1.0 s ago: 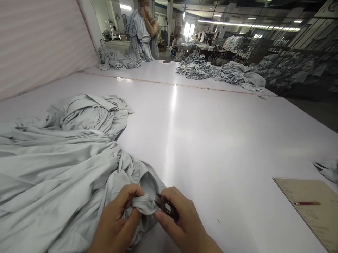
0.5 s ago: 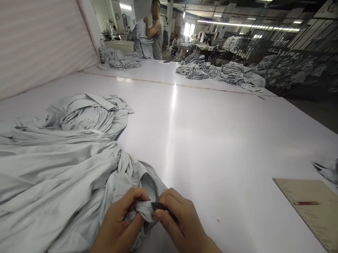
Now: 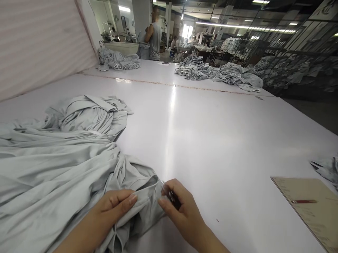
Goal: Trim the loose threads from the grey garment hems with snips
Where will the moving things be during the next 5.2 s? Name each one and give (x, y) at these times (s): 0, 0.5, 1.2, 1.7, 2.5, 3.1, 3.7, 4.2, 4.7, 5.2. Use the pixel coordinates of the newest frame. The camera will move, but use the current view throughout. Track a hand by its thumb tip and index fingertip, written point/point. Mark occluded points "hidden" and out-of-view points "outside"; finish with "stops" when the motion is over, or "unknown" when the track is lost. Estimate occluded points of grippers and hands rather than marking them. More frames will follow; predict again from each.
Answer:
tied bundle of grey garments: (74, 169) (75, 168) (79, 166) (66, 173) stops
black thread snips: (172, 197) (162, 211) (181, 189) (161, 188) (149, 207) (150, 202) (148, 205) (148, 205) (150, 210) (167, 208)
right hand: (161, 197)/(166, 199) (154, 210)/(159, 218) (174, 188)/(173, 193) (151, 189)/(157, 197) (139, 211)/(145, 216) (145, 204)/(152, 216) (142, 205)/(147, 215) (141, 207)/(145, 215) (140, 214)/(138, 213) (159, 208)/(160, 211)

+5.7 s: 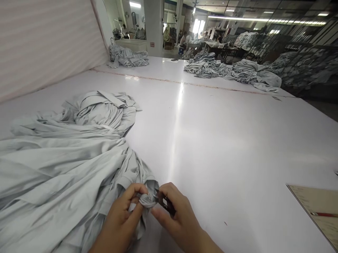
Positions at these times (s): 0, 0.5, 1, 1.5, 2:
black thread snips: (165, 203) (157, 204) (159, 204) (160, 204) (160, 207)
left hand: (146, 194)/(147, 194) (148, 192)/(148, 195) (148, 195)/(149, 196) (149, 196)/(150, 199) (148, 199)/(152, 203)
right hand: (153, 207)/(158, 208) (150, 204)/(154, 212) (154, 205)/(156, 212) (155, 206)/(158, 216) (156, 207)/(158, 217)

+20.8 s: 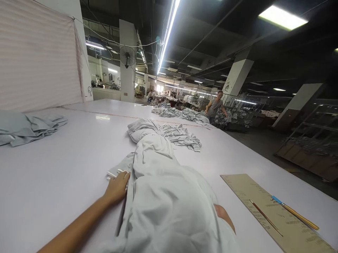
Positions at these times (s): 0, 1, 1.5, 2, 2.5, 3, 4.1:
tied bundle of grey garments: (161, 179) (150, 164) (149, 164) (145, 160) (147, 163) (153, 171) (167, 179)
black thread snips: hidden (196, 192) (196, 192) (196, 192) (203, 198) (195, 188) outside

